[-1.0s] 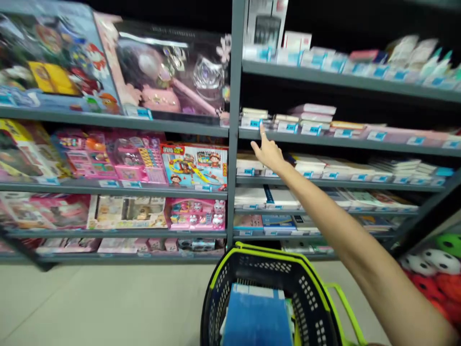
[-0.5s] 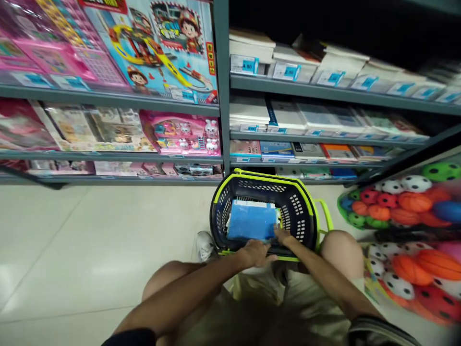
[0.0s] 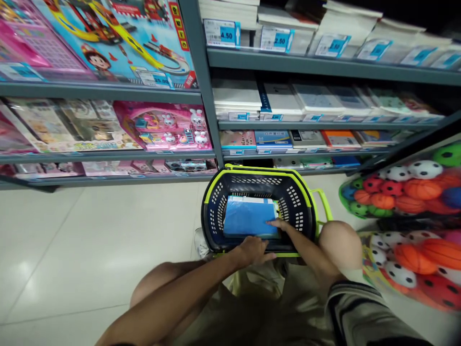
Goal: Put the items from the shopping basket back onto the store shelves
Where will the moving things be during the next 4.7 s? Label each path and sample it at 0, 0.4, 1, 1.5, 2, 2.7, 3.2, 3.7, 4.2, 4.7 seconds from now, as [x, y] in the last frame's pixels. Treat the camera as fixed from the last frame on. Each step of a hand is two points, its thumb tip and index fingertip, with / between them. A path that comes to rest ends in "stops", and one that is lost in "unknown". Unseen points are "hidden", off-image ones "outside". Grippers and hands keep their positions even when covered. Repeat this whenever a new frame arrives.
blue plastic folder: [255, 210] [271, 190] [287, 193] [293, 206] [337, 177] outside outside outside hidden [428, 214]
black shopping basket with green handles: [259, 212] [259, 212] [259, 212] [259, 212] [259, 212] [259, 212] [221, 190] [212, 181] stops
left hand: [278, 259]/[266, 249] [273, 202]/[277, 203] [243, 218]/[244, 210] [247, 198]/[236, 187] [260, 199]/[254, 197] [301, 228]/[294, 225] [235, 238]/[240, 230] [265, 215]/[247, 211] [421, 268]/[385, 225] [362, 209]/[355, 201]

